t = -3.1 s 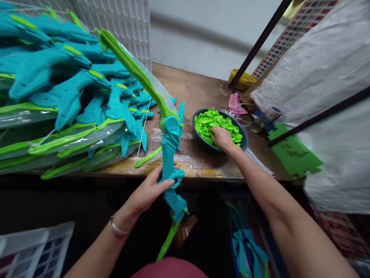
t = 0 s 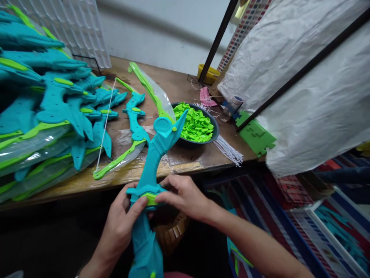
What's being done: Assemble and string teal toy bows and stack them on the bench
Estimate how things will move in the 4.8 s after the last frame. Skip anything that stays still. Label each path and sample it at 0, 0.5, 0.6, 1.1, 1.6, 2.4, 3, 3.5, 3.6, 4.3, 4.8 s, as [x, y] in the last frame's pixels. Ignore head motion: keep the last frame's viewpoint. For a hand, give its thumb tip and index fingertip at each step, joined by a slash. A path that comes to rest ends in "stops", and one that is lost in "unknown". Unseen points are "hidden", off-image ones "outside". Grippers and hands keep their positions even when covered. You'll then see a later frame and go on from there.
teal and green toy bow: [145, 194] [141, 176] [139, 184] [133, 222] [148, 227] [159, 272] [159, 272] [156, 254] [160, 246] [177, 222] [196, 213]
small green plastic cap: [150, 199] [133, 183] [131, 192] hidden hidden hidden hidden hidden hidden [170, 229] [191, 218]
small green plastic cap: hidden hidden hidden hidden [185, 158] [172, 273] [171, 269] [167, 248] [167, 241] hidden hidden
left hand: [146, 194]/[143, 186] [119, 172]/[147, 159] [112, 180]/[149, 165] [101, 221]/[152, 191] [120, 227]/[154, 201] outside/[160, 234] outside/[159, 237] [137, 261]/[158, 226] [138, 252]/[158, 223] [166, 210]/[173, 203] [189, 221]/[190, 196]
right hand: [155, 190]/[161, 192] [195, 129]/[197, 129] [196, 129]/[197, 129] [196, 130]/[194, 127] [185, 149]/[187, 153] [174, 259]/[173, 259] outside/[167, 270] outside/[164, 248] outside/[169, 236] [175, 230]/[184, 233] [200, 227]/[200, 221]

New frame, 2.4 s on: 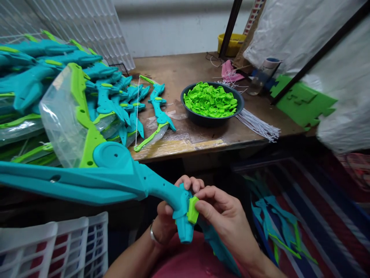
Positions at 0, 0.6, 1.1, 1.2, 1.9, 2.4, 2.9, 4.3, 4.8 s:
teal and green toy bow: [184, 210] [184, 208] [181, 198] [183, 194] [198, 182] [215, 175] [182, 196] [204, 222] [199, 222]
small green plastic cap: hidden hidden hidden hidden [192, 186] [210, 178] hidden hidden hidden
small green plastic cap: [193, 210] [192, 206] [188, 193] [189, 190] hidden hidden [185, 202] [204, 236] [200, 231]
white bowstring: hidden hidden hidden hidden hidden hidden hidden [207, 196] [215, 188]
left hand: [164, 212]/[184, 190] [166, 209]/[183, 190] [167, 196]/[182, 183] [167, 192]/[182, 181] [187, 171]/[195, 171] [206, 176]/[209, 163] [182, 184]/[188, 171] [208, 225]/[206, 223] [200, 223]/[197, 224]
right hand: [194, 201]/[194, 203] [192, 217]/[189, 205] [186, 226]/[185, 191] [180, 237]/[189, 184] [196, 186]/[205, 191] [219, 186]/[220, 183] [258, 136]/[253, 138] [213, 163]/[208, 163] [258, 127]/[261, 130]

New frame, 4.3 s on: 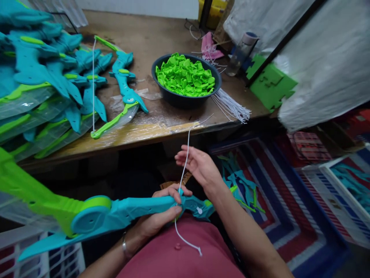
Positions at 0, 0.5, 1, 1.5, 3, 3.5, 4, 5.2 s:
teal and green toy bow: [178, 204] [173, 205] [163, 194] [169, 196] [170, 192] [176, 195] [191, 210] [190, 213]
small green plastic cap: [177, 217] [174, 213] [164, 199] [169, 201] [171, 200] [176, 203] [191, 217] hidden
white bowstring: [182, 179] [191, 170] [266, 177] [227, 176] [216, 170] [208, 170] [192, 170] [131, 204]
left hand: [181, 207]/[180, 205] [174, 206]/[171, 207] [164, 188]/[163, 188] [169, 190]/[167, 190] [165, 190]/[159, 165] [77, 187]/[98, 170] [101, 174]/[111, 177] [112, 213]/[124, 211]
right hand: [188, 145]/[183, 146] [232, 107]/[235, 109] [301, 167]/[295, 160] [231, 177]/[227, 178] [222, 170]/[219, 174] unknown

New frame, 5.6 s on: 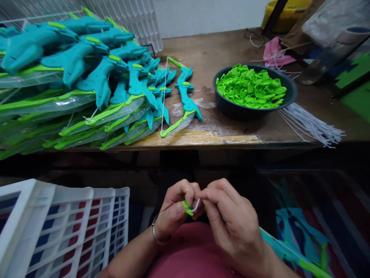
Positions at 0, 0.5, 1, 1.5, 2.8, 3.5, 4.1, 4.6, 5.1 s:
teal and green toy bow: [271, 242] [278, 248] [278, 251] [256, 233] [238, 232] [240, 233] [255, 238] stops
white bowstring: [197, 205] [276, 248] [282, 256] [274, 217] [290, 233] [289, 235] [288, 233] [289, 239] [287, 235]
left hand: [186, 206]/[190, 208] [187, 216]/[183, 212] [187, 221]/[182, 215] [191, 184]/[198, 193] [204, 190]/[207, 195] [206, 188]/[204, 198] [203, 186]/[203, 195] [204, 190]/[202, 199] [204, 186]/[201, 197]
right hand: [207, 199]/[197, 204] [203, 213]/[190, 216] [199, 216]/[189, 222] [199, 201]/[192, 191] [202, 190]/[213, 196] [213, 192]/[208, 197] [212, 191]/[206, 194] [212, 195]/[207, 198] [209, 196]/[207, 193]

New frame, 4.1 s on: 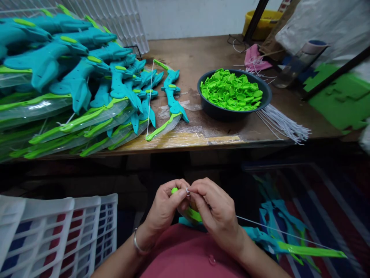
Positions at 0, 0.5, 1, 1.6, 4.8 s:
teal and green toy bow: [240, 233] [241, 234] [239, 234] [226, 231] [167, 88]
white bowstring: [266, 226] [266, 231] [264, 227] [264, 222] [140, 97]
right hand: [194, 193]/[189, 197] [195, 197]/[190, 200] [192, 198]/[190, 195] [207, 194]/[207, 203] [191, 206]/[198, 210]

